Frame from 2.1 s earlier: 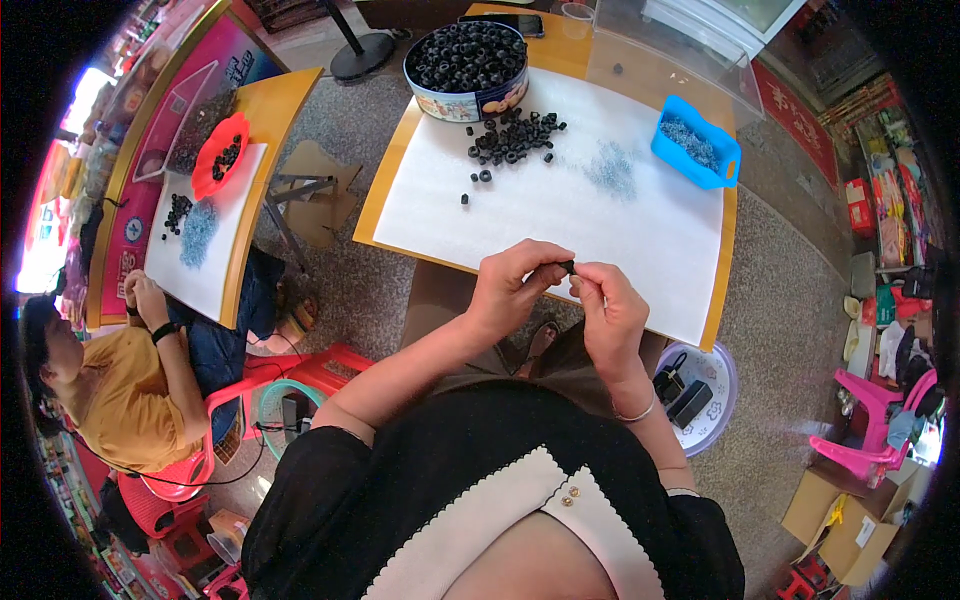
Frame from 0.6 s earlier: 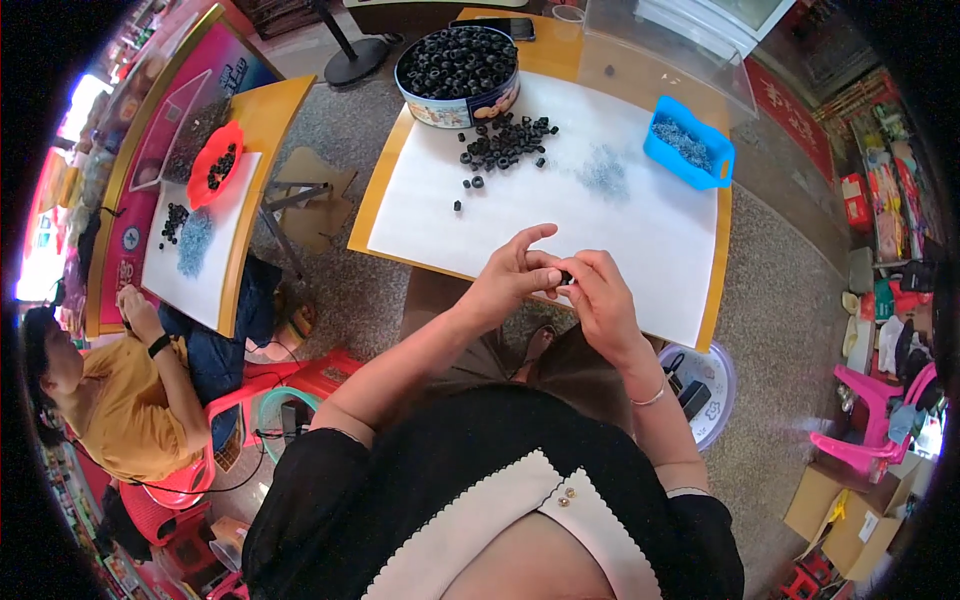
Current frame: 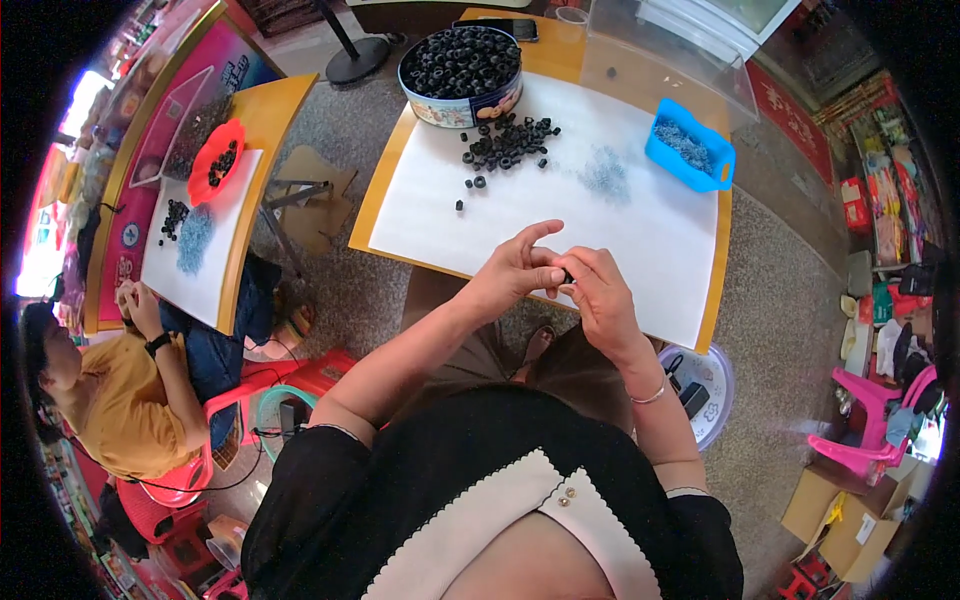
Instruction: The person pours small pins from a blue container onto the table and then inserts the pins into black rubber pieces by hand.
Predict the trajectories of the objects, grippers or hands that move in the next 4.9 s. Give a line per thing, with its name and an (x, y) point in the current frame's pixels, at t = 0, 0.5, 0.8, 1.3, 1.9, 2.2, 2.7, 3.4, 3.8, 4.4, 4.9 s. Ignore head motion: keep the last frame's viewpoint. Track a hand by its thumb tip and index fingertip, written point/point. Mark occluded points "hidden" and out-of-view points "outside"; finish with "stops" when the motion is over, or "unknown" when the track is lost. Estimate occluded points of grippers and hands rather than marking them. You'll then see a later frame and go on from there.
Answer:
black rubber piece: (567, 276) (568, 279) (570, 281) (570, 272) (571, 274) (578, 285) (579, 291) (576, 283) (578, 275) stops
left hand: (561, 272)/(560, 226) (564, 278)/(567, 235) (563, 271)/(569, 236) (559, 272)/(571, 248) (563, 279)/(571, 265) (561, 280)/(582, 280) (567, 285)/(578, 292) (559, 279)/(579, 289) (559, 270)/(576, 279) stops
right hand: (577, 284)/(560, 260) (569, 289)/(559, 259) (568, 289)/(565, 261) (576, 284)/(584, 265) (577, 284)/(581, 248) (574, 295)/(558, 256) (574, 298)/(561, 273) (576, 295)/(562, 269) (585, 279)/(564, 263) (600, 267)/(564, 257) (594, 268)/(564, 258)

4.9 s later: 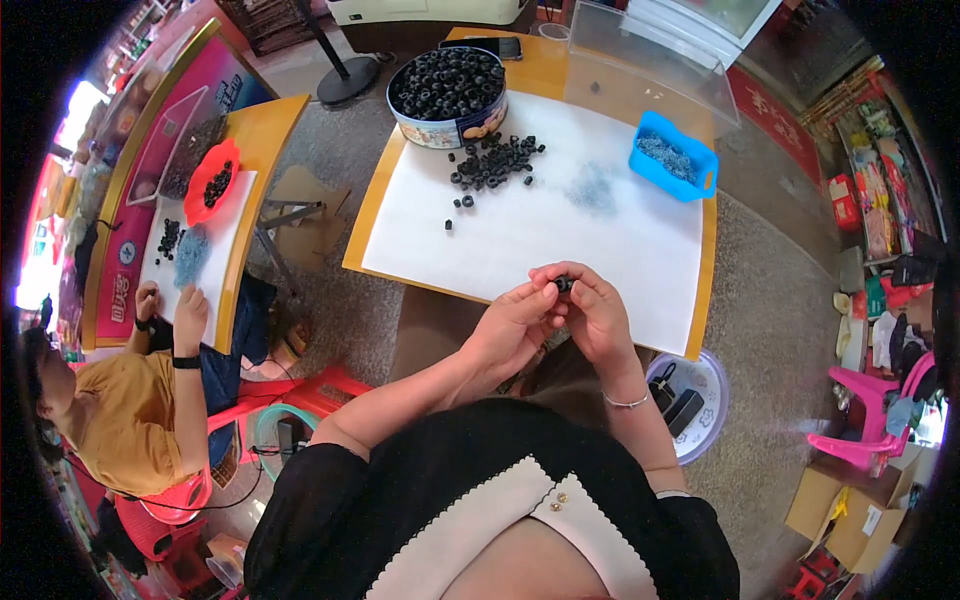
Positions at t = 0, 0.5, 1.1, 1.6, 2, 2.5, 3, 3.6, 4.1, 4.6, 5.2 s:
black rubber piece: (564, 283) (575, 283) (559, 269) (680, 66) hidden hidden hidden hidden hidden hidden hidden
black rubber ring: (466, 201) (466, 201) (466, 201) (466, 201) (466, 201) (464, 199) (522, 225) (537, 260) (546, 255) stops
left hand: (551, 286)/(562, 286) (561, 288)/(572, 286) (546, 263)/(561, 266) (542, 279)/(556, 281) (465, 231)/(465, 224) (468, 206)/(465, 195) (513, 229)/(514, 221) (528, 262)/(531, 254) (538, 256)/(541, 250) (543, 256)/(545, 250) (546, 259)/(547, 253)
right hand: (580, 281)/(551, 273) (590, 280)/(565, 273) (566, 279)/(551, 258) (676, 71)/(678, 55) (581, 159)/(580, 154) (542, 201)/(542, 199) (539, 241)/(535, 221) (619, 224)/(624, 216) (612, 229)/(619, 223) (630, 256)/(638, 252) (626, 264)/(633, 248)

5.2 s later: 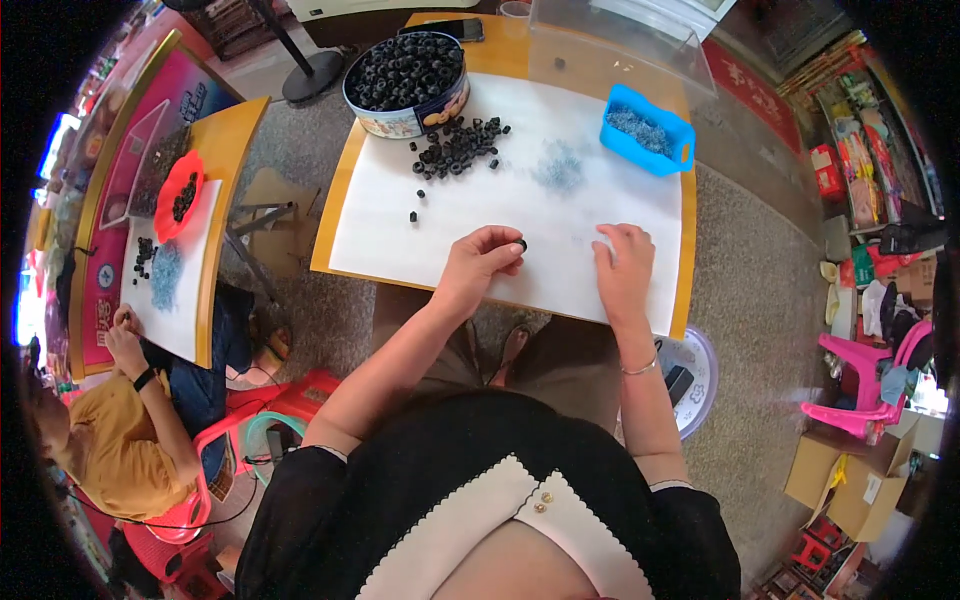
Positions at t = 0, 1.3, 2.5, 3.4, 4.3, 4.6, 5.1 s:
black rubber ring: (521, 246) hidden (532, 254) (471, 228) (501, 232) (499, 236) (502, 258)
small black rubber plug: (494, 163) (494, 163) (494, 163) (500, 155) (510, 232) (507, 241) hidden
left hand: (517, 246)/(518, 239) (543, 240)/(547, 238) (524, 254)/(533, 243) (466, 230)/(478, 221) (493, 231)/(505, 223) (498, 236)/(507, 228) (504, 259)/(513, 250)
right hand: (602, 244)/(608, 228) (561, 241)/(554, 246) (548, 258)/(550, 253) (507, 157)/(506, 149) (525, 239)/(521, 227) (524, 243)/(520, 232) (525, 266)/(520, 255)

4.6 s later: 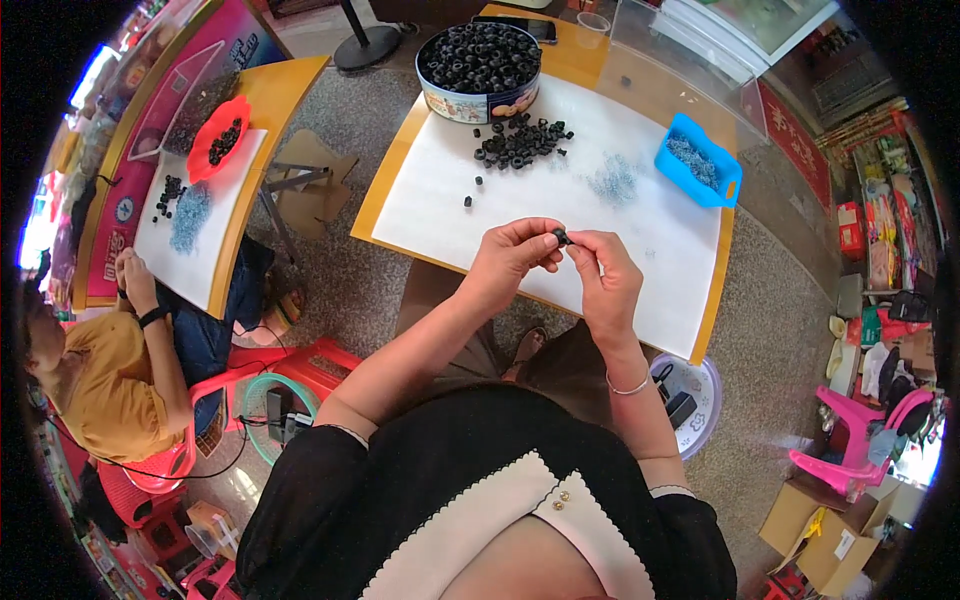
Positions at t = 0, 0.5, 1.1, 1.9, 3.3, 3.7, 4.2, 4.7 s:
black rubber ring: (559, 235) (557, 257) (565, 271) (574, 278) hidden (650, 87) stops
black rubber ring: hidden hidden hidden hidden hidden hidden (538, 222) (567, 251)
left hand: (552, 236)/(560, 230) (554, 258)/(562, 252) (558, 262)/(569, 263) (567, 269)/(576, 277) (483, 203)/(486, 198) (475, 155)/(472, 149) (525, 212)/(537, 209) (555, 246)/(562, 240)
right hand: (577, 247)/(575, 236) (572, 269)/(571, 258) (575, 281)/(562, 254) (580, 290)/(569, 265) (648, 146)/(647, 135) (599, 256)/(596, 249) (559, 245)/(559, 224) (577, 258)/(576, 243)

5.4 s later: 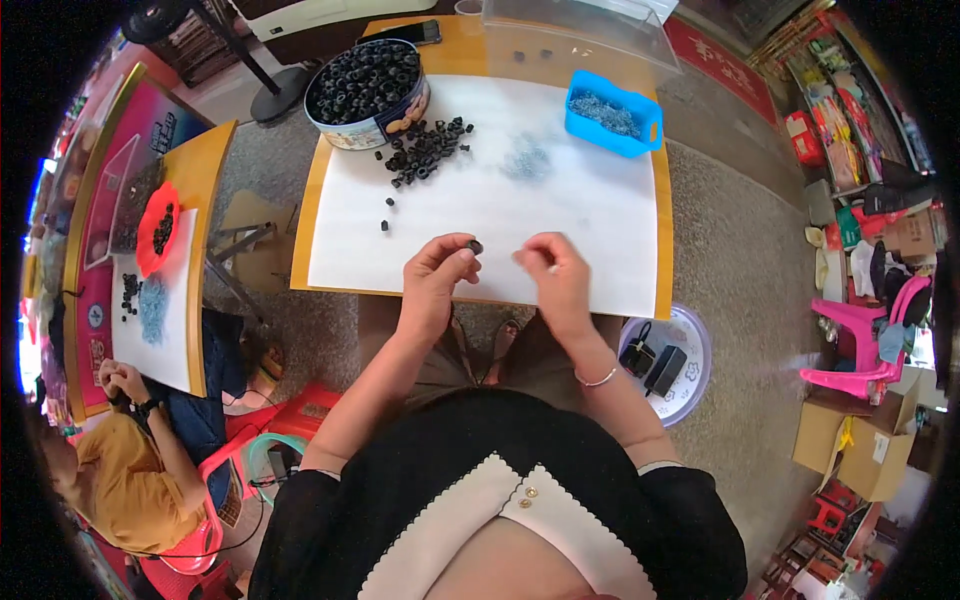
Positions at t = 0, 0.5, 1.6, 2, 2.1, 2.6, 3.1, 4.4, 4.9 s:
black rubber ring: (474, 246) (479, 244) (515, 224) (541, 223) (534, 219) hidden hidden hidden hidden
small pale blue pin: hidden hidden (564, 206) (543, 213) (545, 215) (530, 221) (507, 237) (513, 201) (511, 208)
left hand: (467, 253)/(472, 240) (472, 248)/(478, 235) (511, 229)/(521, 218) (539, 218)/(542, 212) (540, 219)/(541, 215) (522, 219)/(529, 226) (497, 231)/(503, 242) (507, 204)/(511, 213) (505, 203)/(509, 224)
right hand: (529, 251)/(532, 246) (592, 226)/(595, 217) (571, 210)/(569, 209) (554, 214)/(549, 215) (553, 216)/(548, 218) (541, 221)/(536, 221) (519, 234)/(516, 237) (521, 209)/(519, 199) (516, 218)/(515, 208)

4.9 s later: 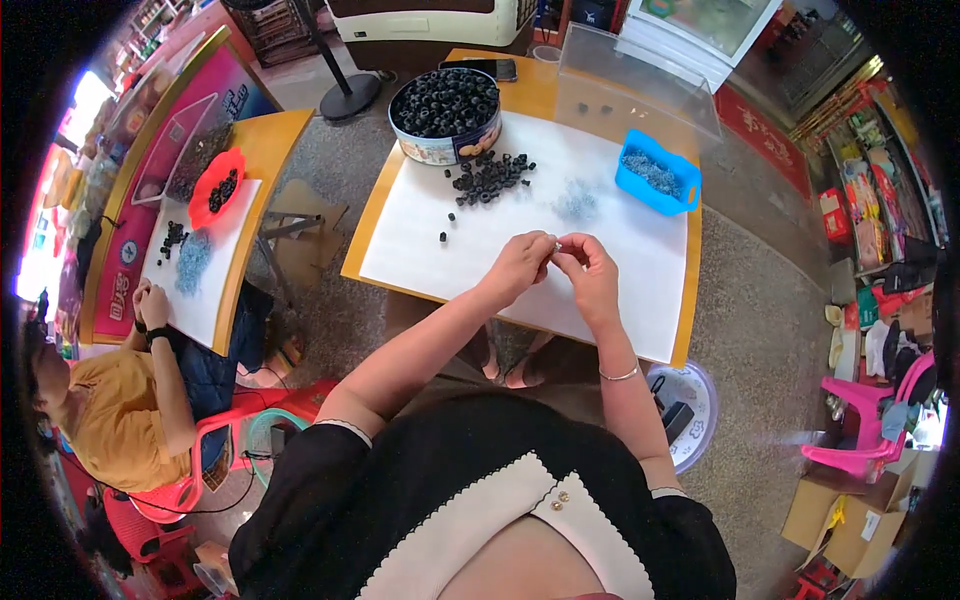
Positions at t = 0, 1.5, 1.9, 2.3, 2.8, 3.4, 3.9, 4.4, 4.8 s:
black rubber ring: hidden hidden hidden hidden (548, 258) (507, 262) (473, 267) (474, 259) (516, 264)
small black rubber plug: (451, 216) (451, 216) (451, 216) (451, 216) (451, 216) (451, 216) (451, 216) (500, 231) (545, 259)
left hand: (552, 238)/(553, 258) (546, 244)/(547, 255) (544, 249)/(542, 246) (550, 250)/(555, 252) (539, 258)/(550, 246) (525, 264)/(533, 253) (463, 270)/(472, 261) (465, 263)/(476, 250) (506, 266)/(518, 255)
right hand: (559, 253)/(561, 244) (574, 248)/(571, 246) (593, 256)/(592, 246) (565, 253)/(563, 246) (568, 262)/(567, 255) (542, 278)/(535, 256) (472, 224)/(463, 209) (505, 239)/(492, 228) (555, 263)/(543, 251)

